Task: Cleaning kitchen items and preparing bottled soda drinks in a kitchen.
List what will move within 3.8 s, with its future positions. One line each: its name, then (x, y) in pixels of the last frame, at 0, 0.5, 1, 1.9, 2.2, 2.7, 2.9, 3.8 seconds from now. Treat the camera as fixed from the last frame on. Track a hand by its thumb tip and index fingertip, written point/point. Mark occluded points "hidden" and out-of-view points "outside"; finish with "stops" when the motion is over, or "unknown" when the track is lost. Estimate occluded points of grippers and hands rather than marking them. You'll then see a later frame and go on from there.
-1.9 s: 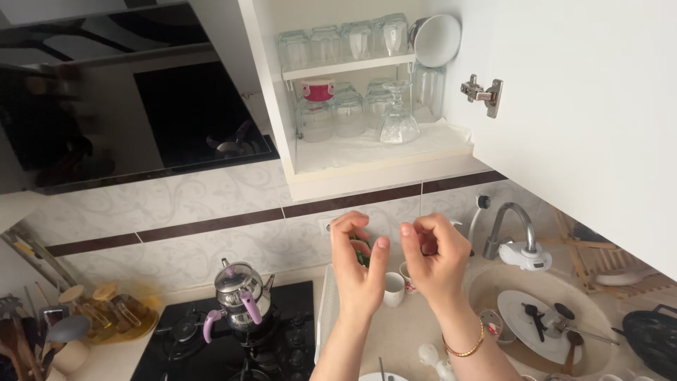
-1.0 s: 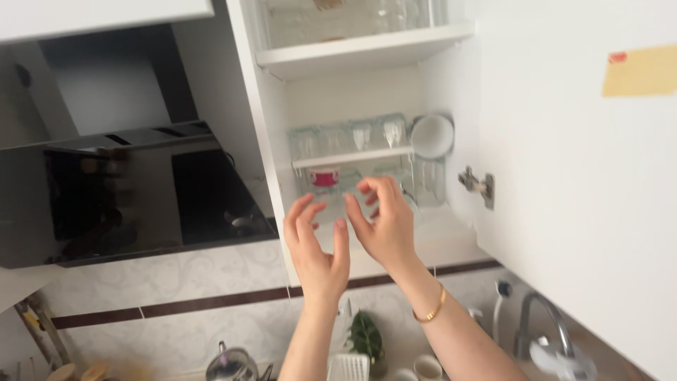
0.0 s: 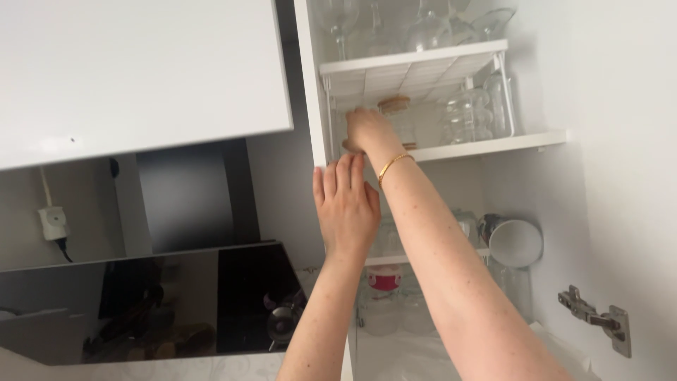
white cabinet door: (629, 180) (629, 180) (629, 180) outside outside outside outside hidden
clear ribbed drinking glass: hidden hidden (453, 379) outside outside outside outside outside
left hand: (363, 187)/(356, 154) (357, 190)/(349, 158) outside outside outside outside outside unknown
right hand: (346, 145)/(352, 123) (336, 147)/(365, 108) outside/(465, 332) outside outside outside outside outside

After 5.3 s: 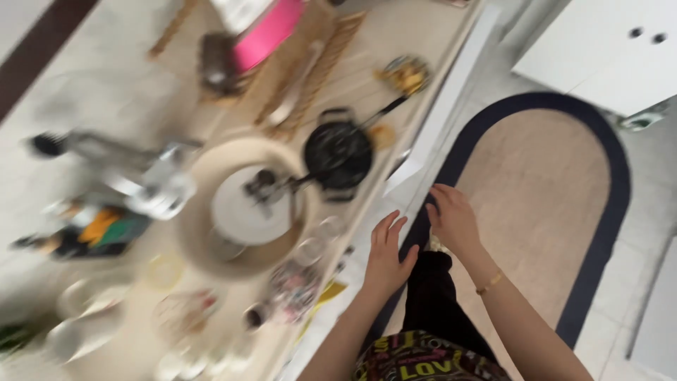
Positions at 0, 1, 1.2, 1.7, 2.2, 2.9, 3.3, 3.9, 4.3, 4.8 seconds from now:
clear ribbed drinking glass: hidden hidden hidden hidden hidden (470, 93) (470, 93) (464, 88) (469, 73) (504, 93)
dishwasher door: (444, 106) (506, 122) (440, 194) stops
dishwasher rack with dishes: hidden hidden hidden hidden (453, 119) (460, 131) (461, 131) (464, 115) stops
left hand: (415, 250)/(404, 218) (504, 175)/(490, 164) (470, 136)/(455, 123) (447, 148)/(425, 149) (471, 150)/(448, 133) (522, 173)/(495, 154) (534, 169)/(499, 156) (498, 98)/(484, 84) (502, 94)/(487, 83) (511, 106)/(476, 94)
right hand: (429, 206)/(431, 189) (526, 169)/(530, 171) (489, 141)/(489, 138) (469, 119)/(464, 110) (474, 102)/(467, 90) (503, 124)/(495, 122) (505, 122)/(500, 123) (464, 93)/(449, 75) (473, 87)/(468, 55) (542, 76)/(493, 93)

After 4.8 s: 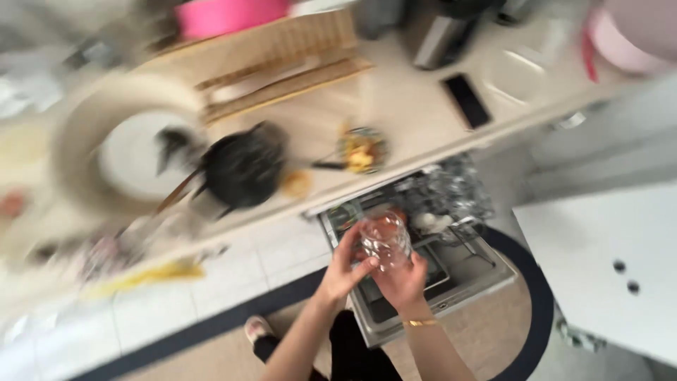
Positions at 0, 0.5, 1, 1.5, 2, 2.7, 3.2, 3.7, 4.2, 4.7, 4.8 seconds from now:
clear ribbed drinking glass: (385, 240) (17, 374) outside outside outside outside stops
white plastic ice ball mold: hidden (0, 251) (0, 251) (0, 251) (0, 251) (41, 237) outside outside outside outside outside
left hand: (374, 258)/(363, 222) outside outside outside outside outside outside outside outside outside outside
right hand: (417, 251)/(378, 233) (74, 341)/(86, 300) outside outside outside (77, 265)/(71, 235) (46, 252)/(31, 231) outside outside outside outside

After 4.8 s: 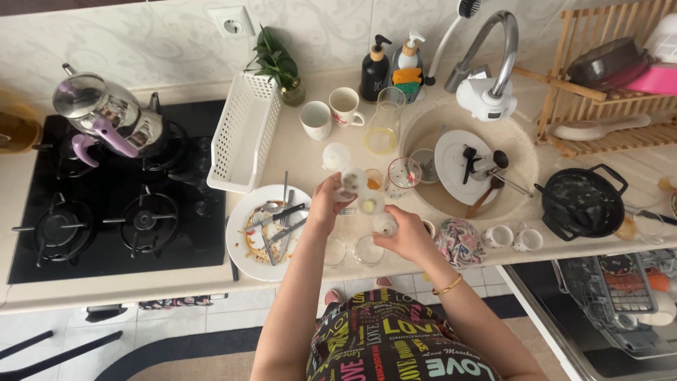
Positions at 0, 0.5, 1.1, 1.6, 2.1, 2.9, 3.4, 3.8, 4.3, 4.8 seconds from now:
white plastic ice ball mold: (362, 193) (377, 190) (379, 200) (378, 202) (357, 236) (346, 250) (345, 248) (348, 244) (352, 227) (361, 215)
pale ice ball: hidden (335, 203) hidden hidden (351, 170) stops
left hand: (334, 178)/(345, 174) (328, 190)/(340, 181) (337, 193)/(328, 181) (325, 188)/(329, 177) (314, 216)/(316, 211) (336, 239)/(325, 229) (338, 237)/(322, 229) (337, 229)/(320, 225) (347, 225)/(332, 213) (356, 221)/(340, 200)
right hand: (373, 238)/(380, 210) (386, 236)/(384, 221) (387, 245)/(386, 228) (387, 246)/(390, 227) (379, 261)/(381, 236) (369, 271)/(367, 247) (370, 271)/(366, 248) (371, 264)/(371, 241) (371, 255)/(373, 234) (381, 242)/(373, 229)

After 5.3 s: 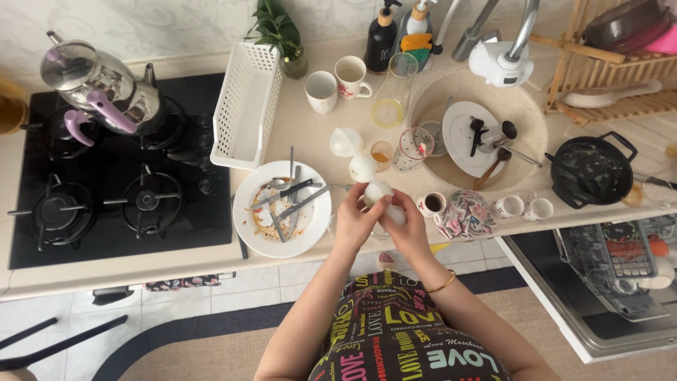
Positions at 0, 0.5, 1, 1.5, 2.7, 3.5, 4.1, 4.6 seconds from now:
white plastic ice ball mold: (369, 180) (372, 182) (374, 183) (374, 182) (475, 140) (474, 97) (470, 98) (475, 94)
left hand: (387, 199)/(370, 183) (385, 200)/(372, 187) (388, 201)/(372, 188) (389, 200)/(372, 187) (490, 156)/(477, 145) (471, 94)/(480, 90) (470, 106)/(466, 105) (473, 97)/(479, 101)
right hand: (380, 213)/(388, 192) (380, 217)/(390, 188) (382, 217)/(390, 188) (383, 217)/(389, 186) (483, 179)/(499, 148) (499, 61)/(495, 62) (492, 86)/(486, 88) (498, 98)/(498, 84)

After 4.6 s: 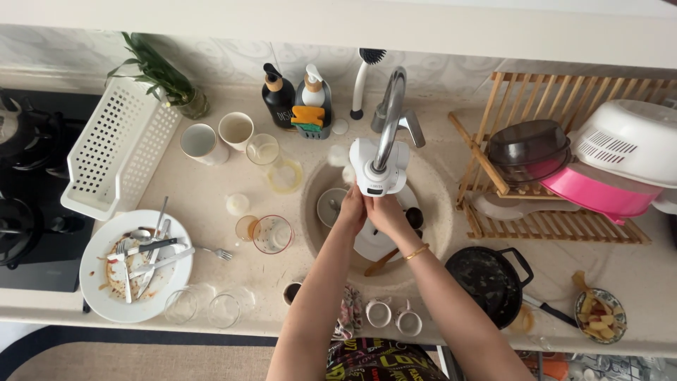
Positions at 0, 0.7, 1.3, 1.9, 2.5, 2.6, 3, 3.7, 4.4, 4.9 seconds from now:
white plastic ice ball mold: (352, 178) (352, 190) (357, 202) (354, 199) (353, 201) (354, 200) (355, 199) (360, 208) (357, 201) (351, 193)
left hand: (357, 178)/(370, 180) (355, 191)/(356, 187) (344, 195)/(358, 194) (351, 191)/(358, 193) (343, 192)/(355, 196) (345, 190)/(357, 194) (350, 186)/(358, 186) (354, 190)/(355, 190) (344, 185)/(348, 187) (349, 189)/(353, 190)
right hand: (363, 192)/(364, 178) (364, 207)/(370, 209) (368, 204)/(368, 209) (358, 212)/(372, 196) (350, 226)/(358, 195) (353, 225)/(360, 195) (356, 220)/(363, 192) (369, 205)/(367, 195) (365, 192)/(361, 192) (360, 185)/(360, 177)

